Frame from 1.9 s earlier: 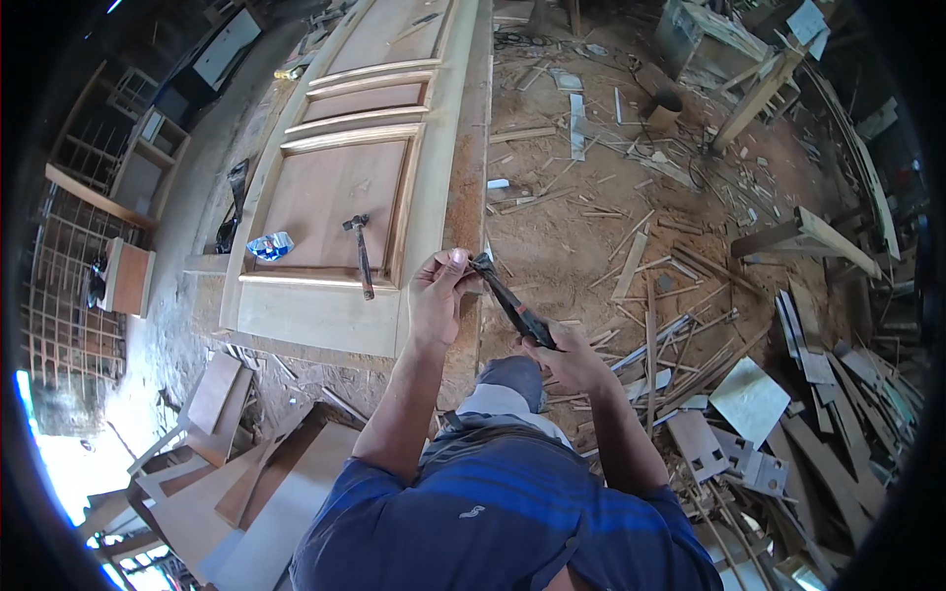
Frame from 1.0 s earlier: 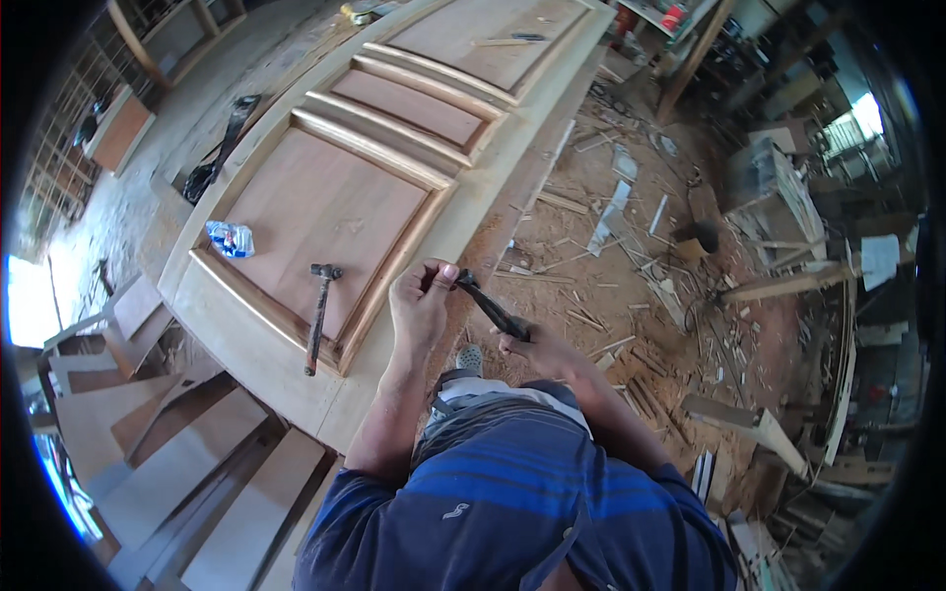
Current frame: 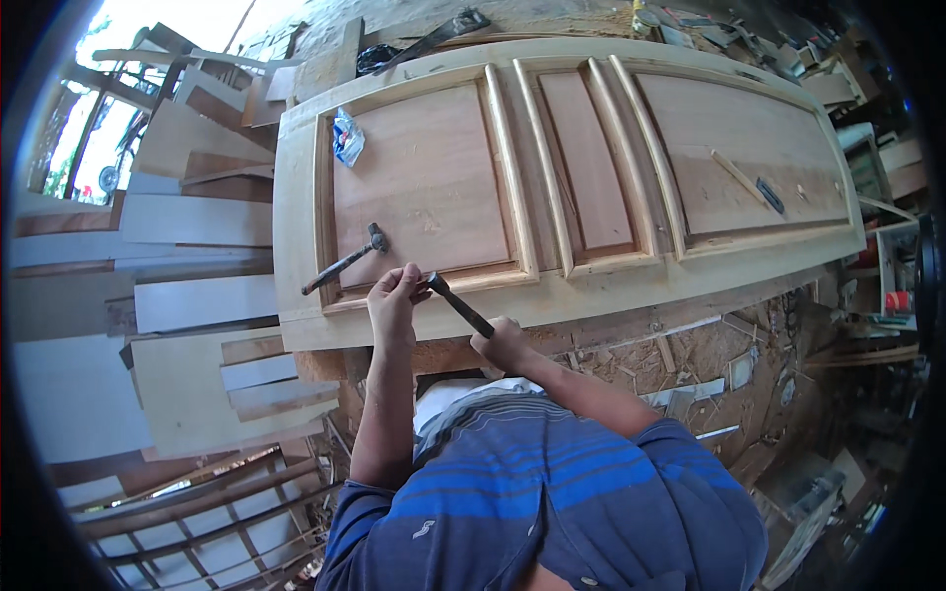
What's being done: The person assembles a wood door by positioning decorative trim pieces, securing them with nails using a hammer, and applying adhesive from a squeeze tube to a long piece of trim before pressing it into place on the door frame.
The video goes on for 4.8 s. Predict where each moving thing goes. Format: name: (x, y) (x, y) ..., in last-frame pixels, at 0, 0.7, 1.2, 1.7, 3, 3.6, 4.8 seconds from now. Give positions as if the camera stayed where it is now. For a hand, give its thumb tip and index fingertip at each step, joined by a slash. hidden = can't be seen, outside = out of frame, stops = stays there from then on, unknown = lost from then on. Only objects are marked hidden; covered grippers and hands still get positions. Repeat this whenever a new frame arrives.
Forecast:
black metal pincers: (463, 306) (419, 191) stops
ball-peen hammer: (346, 262) (346, 262) (359, 269) (388, 265) (585, 278) (572, 269) (571, 265)
left hand: (410, 264)/(417, 272) (363, 323)/(365, 314) (361, 340)/(364, 335) (380, 322)/(382, 318) (526, 246)/(524, 242) (530, 254)/(524, 237) (534, 261)/(518, 243)
right hand: (474, 336)/(488, 344) (428, 211)/(439, 192) (370, 282)/(381, 274) (396, 283)/(406, 277) (584, 307)/(584, 309) (584, 292)/(587, 267) (587, 297)/(583, 265)

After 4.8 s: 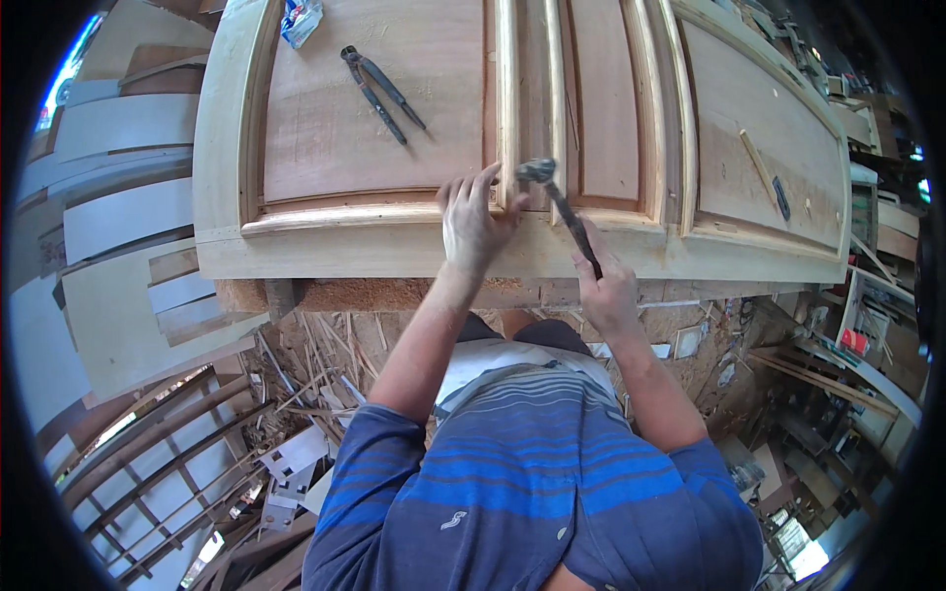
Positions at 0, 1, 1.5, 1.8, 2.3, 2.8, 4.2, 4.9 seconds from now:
ball-peen hammer: (568, 216) (572, 207) (577, 208) (588, 203) (564, 207) (590, 207) (561, 212) (558, 212)
left hand: (515, 197)/(499, 170) (521, 203)/(504, 192) stops
right hand: (575, 257)/(579, 217) (576, 252)/(587, 221) (597, 258)/(599, 217) (599, 256)/(601, 216) (592, 253)/(587, 216) (601, 254)/(607, 216) (588, 258)/(581, 221) (587, 256)/(578, 217)

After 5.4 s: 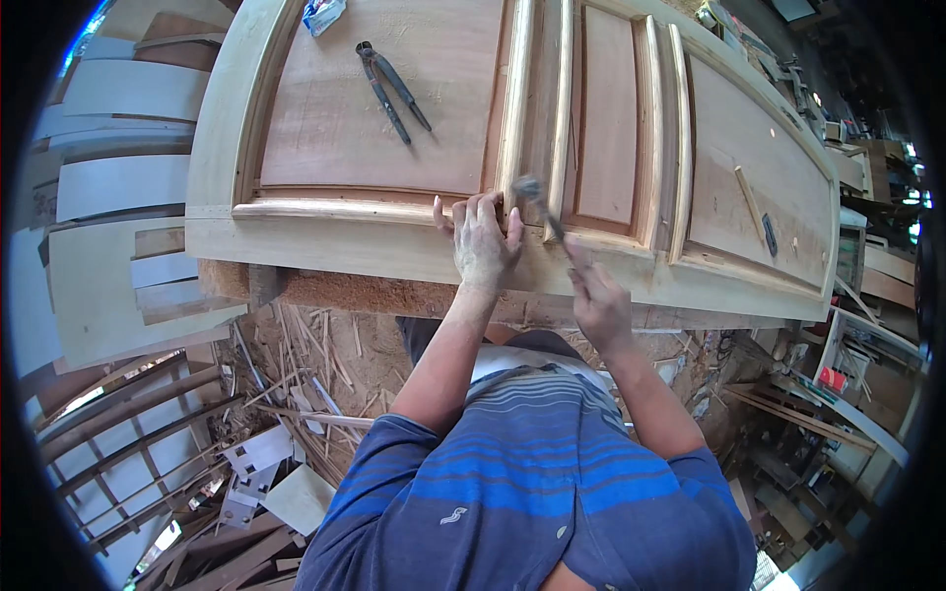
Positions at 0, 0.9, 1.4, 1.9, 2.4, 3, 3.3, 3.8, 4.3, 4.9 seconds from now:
ball-peen hammer: (556, 229) (555, 234) (548, 204) (548, 199) (546, 202) (545, 197) (541, 200) (536, 188) (544, 189) (545, 193)
long wooden trim strip: (251, 95) (251, 95) (251, 95) (251, 95) (251, 95) (251, 95) (251, 95) (251, 95) (251, 95) (277, 83)
left hand: (514, 213)/(497, 197) (475, 230)/(468, 216) (388, 229)/(377, 216) (398, 232)/(390, 218) (323, 234)/(312, 215) (343, 244)/(332, 214) (415, 255)/(422, 234) (454, 249)/(453, 236) (260, 119)/(251, 112) (282, 70)/(274, 60)
right hand: (572, 274)/(571, 238) (566, 274)/(577, 240) (544, 246)/(561, 218) (534, 226)/(560, 208) (535, 227)/(557, 211) (532, 224)/(556, 206) (526, 227)/(550, 208) (521, 220)/(543, 200) (532, 217)/(554, 201) (534, 221)/(555, 203)

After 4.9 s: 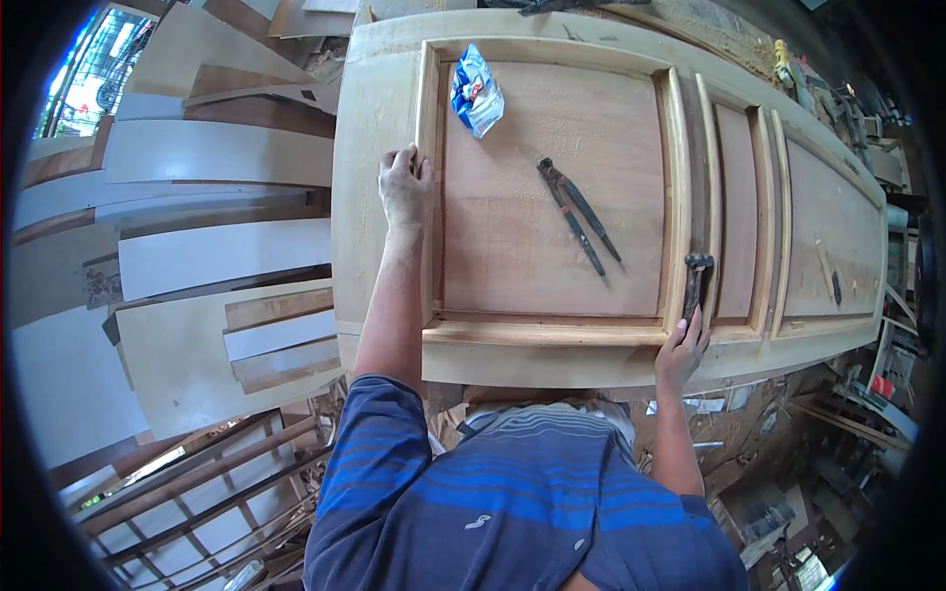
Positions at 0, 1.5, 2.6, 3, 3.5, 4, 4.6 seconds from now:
blue and white glue pouch: (476, 93) (476, 93) (476, 93) (476, 93) (476, 93) (476, 93) (463, 76)
long wooden trim strip: (426, 180) (422, 203) (423, 194) (424, 191) (425, 186) (426, 186) (427, 170)

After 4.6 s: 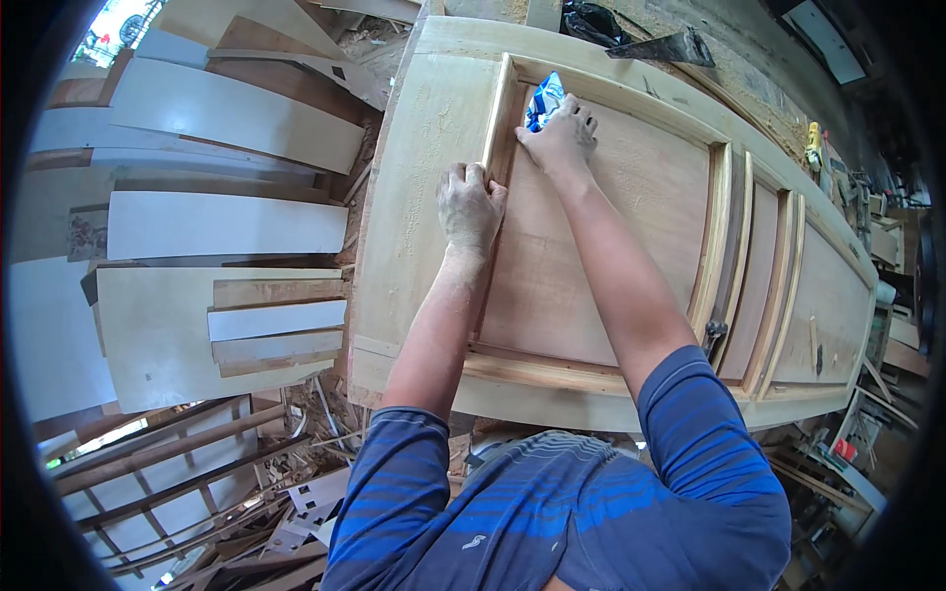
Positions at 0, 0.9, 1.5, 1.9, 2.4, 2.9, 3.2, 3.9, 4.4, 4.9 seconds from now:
blue and white glue pouch: (545, 102) (641, 390) (628, 407) (619, 422) (667, 438) (785, 483) (826, 451) (668, 490) (742, 455) (810, 480)
long wooden trim strip: (488, 192) (471, 207) (478, 224) (485, 211) (589, 345) (702, 410) (710, 421) (675, 451) (726, 424) (724, 416)
left hand: (491, 182)/(480, 169) (470, 176)/(462, 163) (438, 338)/(432, 319) (480, 231)/(461, 211) (508, 408)/(527, 387) (580, 486)/(595, 463) (615, 483)/(626, 460) (658, 463)/(651, 437) (611, 490)/(607, 476) (598, 493)/(603, 468)
right hand: (521, 131)/(570, 103) (649, 381)/(640, 358) (625, 403)/(629, 377) (603, 419)/(614, 395) (638, 450)/(660, 407) (794, 477)/(788, 432) (859, 421)/(847, 410) (705, 514)/(686, 478) (749, 447)/(755, 408) (844, 468)/(818, 422)

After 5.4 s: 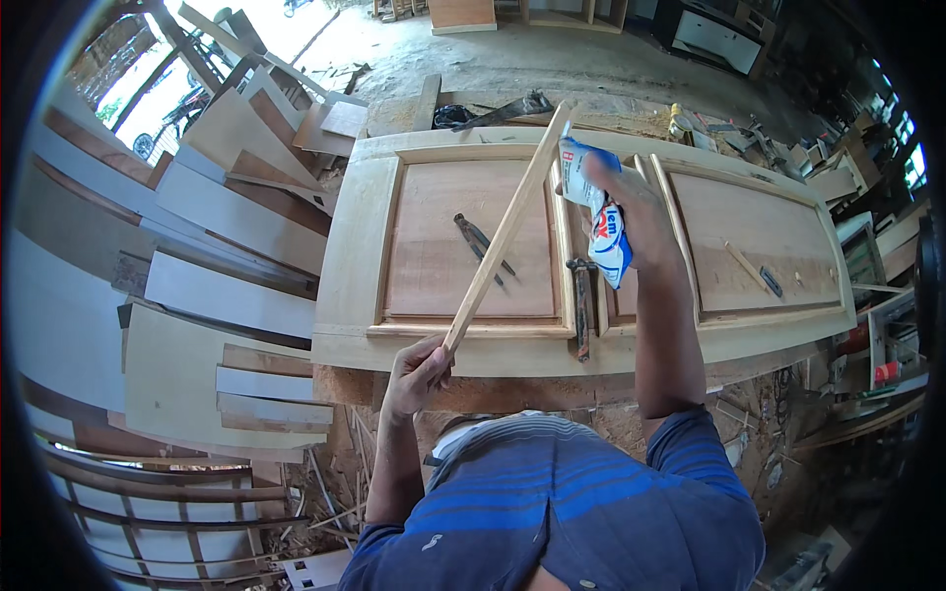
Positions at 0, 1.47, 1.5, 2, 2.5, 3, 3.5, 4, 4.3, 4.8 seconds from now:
blue and white glue pouch: (597, 210) (597, 175) (601, 171) (507, 367) (506, 370) (500, 329) (504, 277) (540, 227) (538, 266) (523, 233)
long wooden trim strip: (498, 245) (491, 225) (490, 224) (409, 229) (417, 229) (434, 233) (451, 229) (469, 228) (415, 266) (363, 276)
left hand: (439, 349)/(458, 347) (433, 324)/(458, 316) (433, 325)/(458, 317) (395, 236)/(421, 215) (395, 224)/(424, 201) (417, 251)/(449, 230) (431, 275)/(462, 259) (442, 304)/(471, 289) (413, 328)/(430, 309) (372, 301)/(365, 297)
right hand: (588, 152)/(563, 176) (581, 121)/(570, 156) (588, 113)/(574, 150) (468, 362)/(473, 355) (466, 368)/(479, 364) (461, 318)/(459, 313) (467, 255)/(482, 272) (506, 193)/(518, 217) (523, 261)/(537, 242) (522, 248)/(531, 223)

